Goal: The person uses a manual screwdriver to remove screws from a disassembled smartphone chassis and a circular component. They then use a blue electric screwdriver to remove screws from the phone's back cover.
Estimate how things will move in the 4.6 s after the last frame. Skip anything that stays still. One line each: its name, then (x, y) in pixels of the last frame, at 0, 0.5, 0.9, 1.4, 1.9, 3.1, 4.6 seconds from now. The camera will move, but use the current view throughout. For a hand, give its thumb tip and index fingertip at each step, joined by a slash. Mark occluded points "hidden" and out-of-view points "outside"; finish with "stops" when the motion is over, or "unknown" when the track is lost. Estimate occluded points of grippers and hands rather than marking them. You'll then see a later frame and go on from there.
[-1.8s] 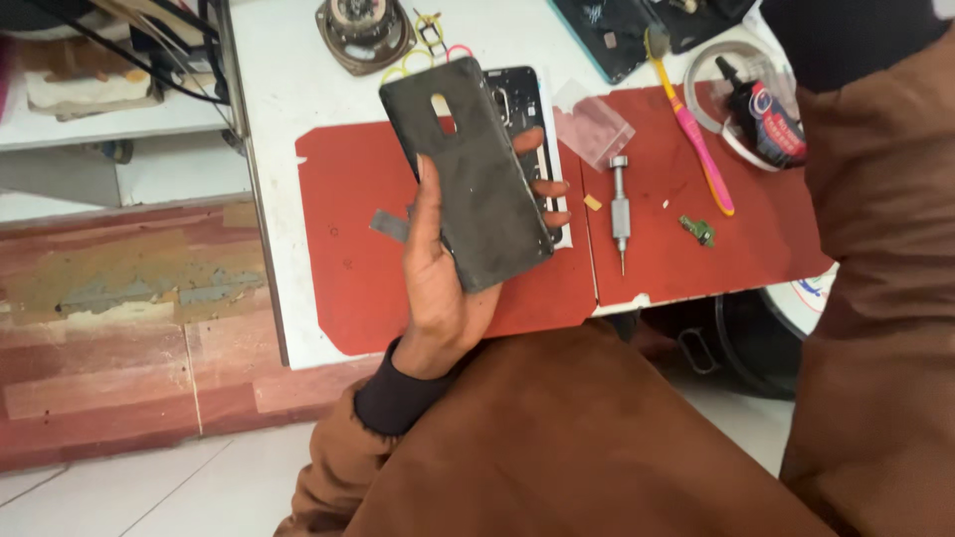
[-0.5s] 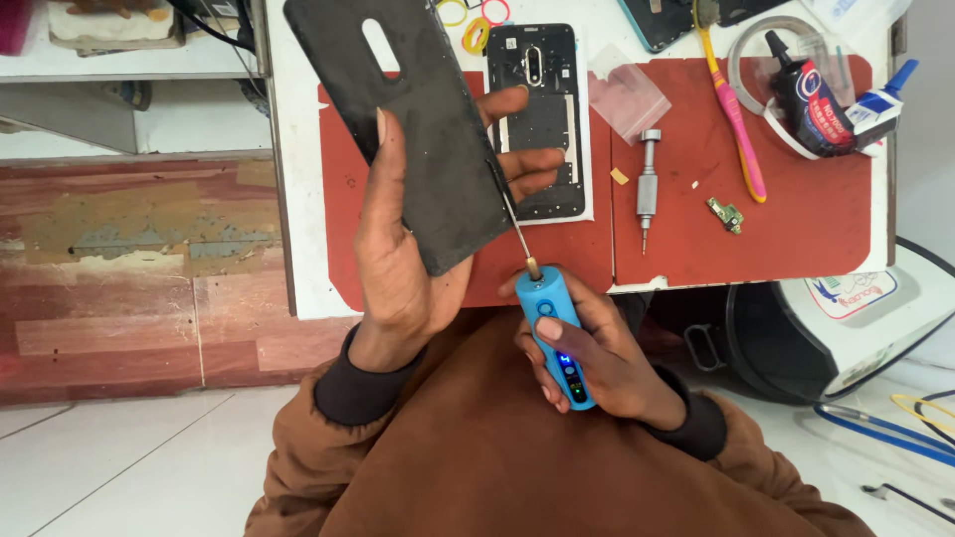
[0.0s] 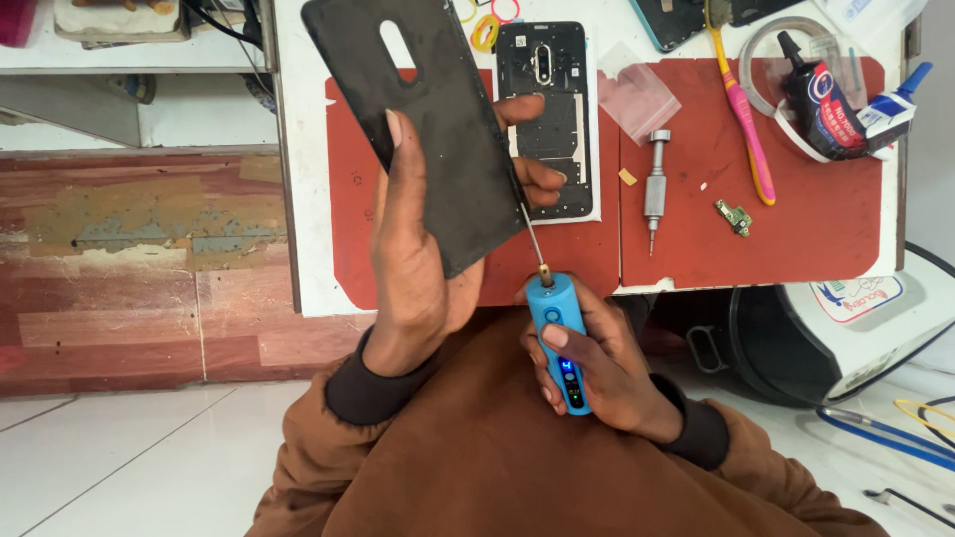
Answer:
black phone back cover: (418, 124) (418, 129) (415, 132) (404, 130) (411, 130) (413, 190) (413, 190)
blue electric screwdriver: (561, 342) (560, 340) (565, 345) (568, 349) (571, 349) (612, 368) (657, 410)
left hand: (380, 128)/(488, 99) (470, 149)/(492, 107) (465, 153)/(481, 89) (456, 148)/(456, 74) (455, 146)/(465, 78) (487, 334)/(531, 293) (496, 415)/(492, 381)
right hand: (545, 325)/(518, 300) (546, 328)/(522, 297) (551, 334)/(527, 302) (554, 338)/(529, 307) (556, 339)/(534, 307) (576, 329)/(584, 363) (604, 404)/(646, 439)

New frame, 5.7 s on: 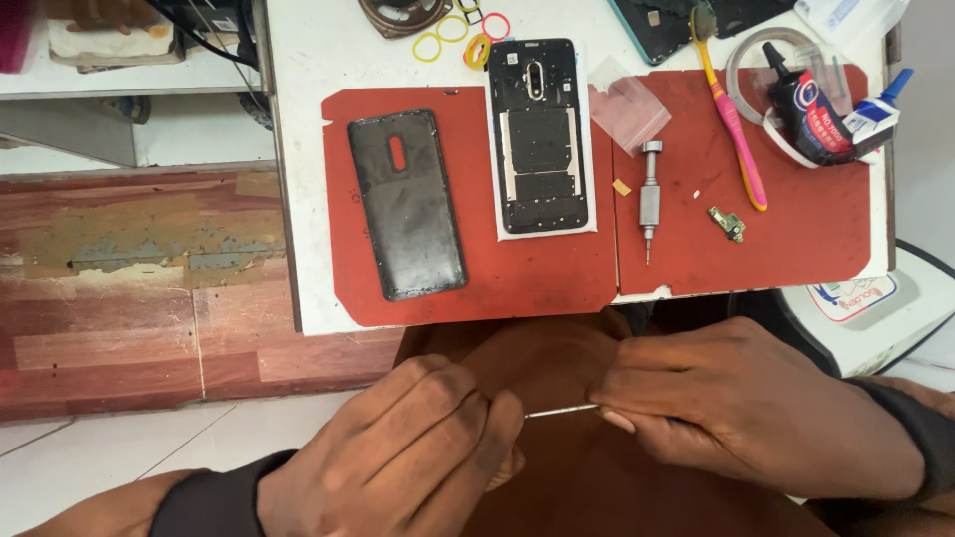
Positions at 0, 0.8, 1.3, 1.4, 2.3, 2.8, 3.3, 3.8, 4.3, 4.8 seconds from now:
black phone back cover: (406, 204) (406, 204) (406, 204) (406, 204) (406, 204) (406, 204) (430, 224) (409, 222) (401, 208) (411, 205)
blue electric screwdriver: (657, 400) (708, 301) (784, 308) (784, 317) (742, 239) (626, 295) (557, 397) (563, 367) stops
left hand: (505, 414)/(499, 392) (511, 311)/(524, 295) (529, 315)/(527, 288) (521, 322)/(522, 297) (663, 436)/(719, 385) (702, 368)/(735, 308) (445, 208)/(364, 125) (376, 182)/(369, 95) (336, 147)/(450, 109) (355, 135)/(467, 103)
right hand: (617, 429)/(621, 416) (646, 332)/(640, 297) (684, 285)/(654, 278) (681, 290)/(652, 283) (681, 222)/(668, 231) (591, 260)/(560, 223) (524, 392)/(492, 306) (539, 368)/(530, 265) (535, 362)/(516, 314) (536, 365)/(514, 313)

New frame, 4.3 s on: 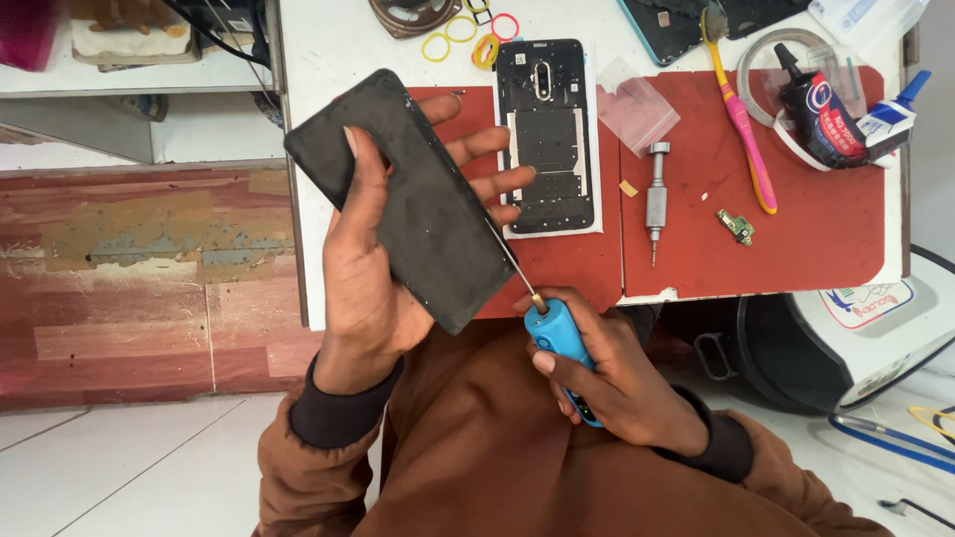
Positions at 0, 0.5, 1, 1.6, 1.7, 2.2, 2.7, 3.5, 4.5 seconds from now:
black phone back cover: (403, 200) (412, 195) (422, 206) (439, 204) (440, 207) (454, 217) (463, 221) (483, 234) (498, 248)
blue electric screwdriver: (564, 359) (559, 357) (570, 358) (572, 359) (571, 359) (573, 358) (575, 354) (581, 340) (585, 326)
left hand: (341, 140)/(452, 104) (358, 128)/(468, 98) (376, 134)/(484, 109) (408, 133)/(508, 121) (416, 133)/(513, 126) (442, 142)/(531, 158) (451, 151)/(535, 175) (481, 170)/(549, 191) (507, 197)/(560, 192)
right hand: (537, 356)/(519, 309) (537, 359)/(517, 308) (543, 352)/(531, 308) (541, 357)/(531, 307) (542, 358)/(532, 310) (542, 354)/(536, 308) (547, 344)/(542, 295) (552, 334)/(550, 281) (555, 316)/(556, 268)

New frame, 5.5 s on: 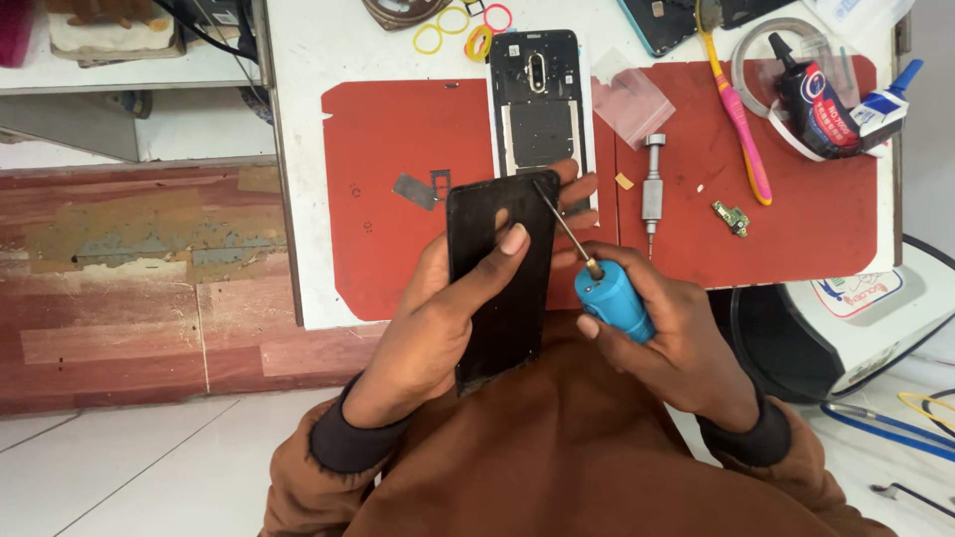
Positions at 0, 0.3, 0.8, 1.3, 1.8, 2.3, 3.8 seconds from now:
black phone back cover: (500, 279) (501, 275) (517, 280) (518, 279) (511, 324) (478, 213) (419, 137)
blue electric screwdriver: (616, 309) (615, 310) (601, 309) (609, 305) (679, 276) (620, 299) (570, 368)
left hand: (523, 228)/(561, 172) (520, 221)/(560, 175) (538, 228)/(575, 189) (538, 227)/(574, 186) (522, 234)/(549, 169) (513, 208)/(532, 137) (448, 139)/(511, 192)
right hand: (585, 318)/(583, 253) (582, 318)/(584, 259) (571, 317)/(572, 259) (577, 311)/(585, 257) (629, 278)/(639, 213) (587, 286)/(606, 224) (541, 379)/(527, 338)

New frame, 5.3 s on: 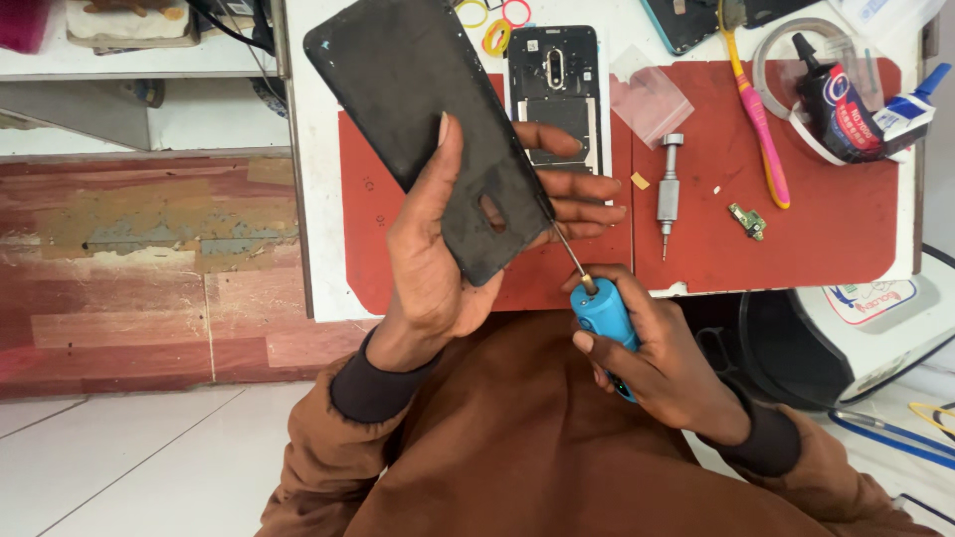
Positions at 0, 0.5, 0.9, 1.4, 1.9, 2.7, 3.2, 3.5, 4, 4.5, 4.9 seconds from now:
black phone back cover: (431, 131) (443, 134) (451, 134) (415, 126) (414, 126) (428, 138) (479, 170) (510, 193) (509, 195) (526, 206) (510, 194)
blue electric screwdriver: (609, 333) (602, 331) (604, 325) (591, 344) (580, 350) (603, 321) (614, 311) (651, 299) (610, 316) (613, 305) (603, 320)
left hand: (433, 126)/(565, 149) (442, 125)/(569, 167) (451, 133)/(578, 166) (410, 124)/(536, 164) (411, 123)/(536, 173) (432, 135)/(564, 166) (497, 169)/(592, 184) (543, 209)/(582, 185) (549, 215)/(584, 168) (555, 228)/(594, 188) (545, 213)/(582, 166)
right hand: (576, 337)/(570, 291) (570, 333)/(564, 289) (572, 328)/(567, 281) (560, 349)/(550, 308) (555, 366)/(540, 318) (569, 337)/(562, 287) (583, 315)/(589, 262) (613, 297)/(620, 245) (581, 321)/(583, 270) (580, 305)/(585, 264) (574, 319)/(576, 270)

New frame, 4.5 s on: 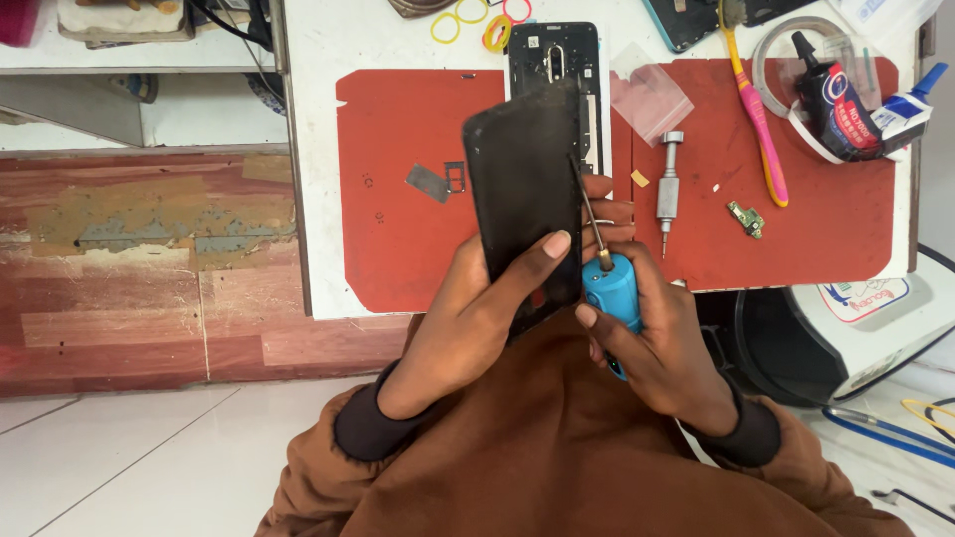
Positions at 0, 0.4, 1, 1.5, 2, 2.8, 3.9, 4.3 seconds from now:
black phone back cover: (527, 209) (510, 197) (448, 167) (445, 162) (465, 177) (511, 237) (530, 266) (510, 277)
blue electric screwdriver: (613, 307) (603, 322) (622, 320) (592, 343) (595, 337) (630, 314) (620, 303) (592, 311)
left hand: (556, 232)/(594, 191) (546, 217)/(582, 169) (482, 176)/(532, 118) (485, 170)/(530, 119) (501, 186)/(548, 148) (565, 286)/(498, 138) (557, 244)/(555, 138) (525, 219)/(565, 173)
right hand: (580, 308)/(585, 266) (574, 322)/(576, 273) (588, 310)/(587, 270) (562, 343)/(557, 302) (563, 339)/(562, 301) (607, 315)/(608, 258) (587, 314)/(594, 258) (562, 317)/(566, 268)

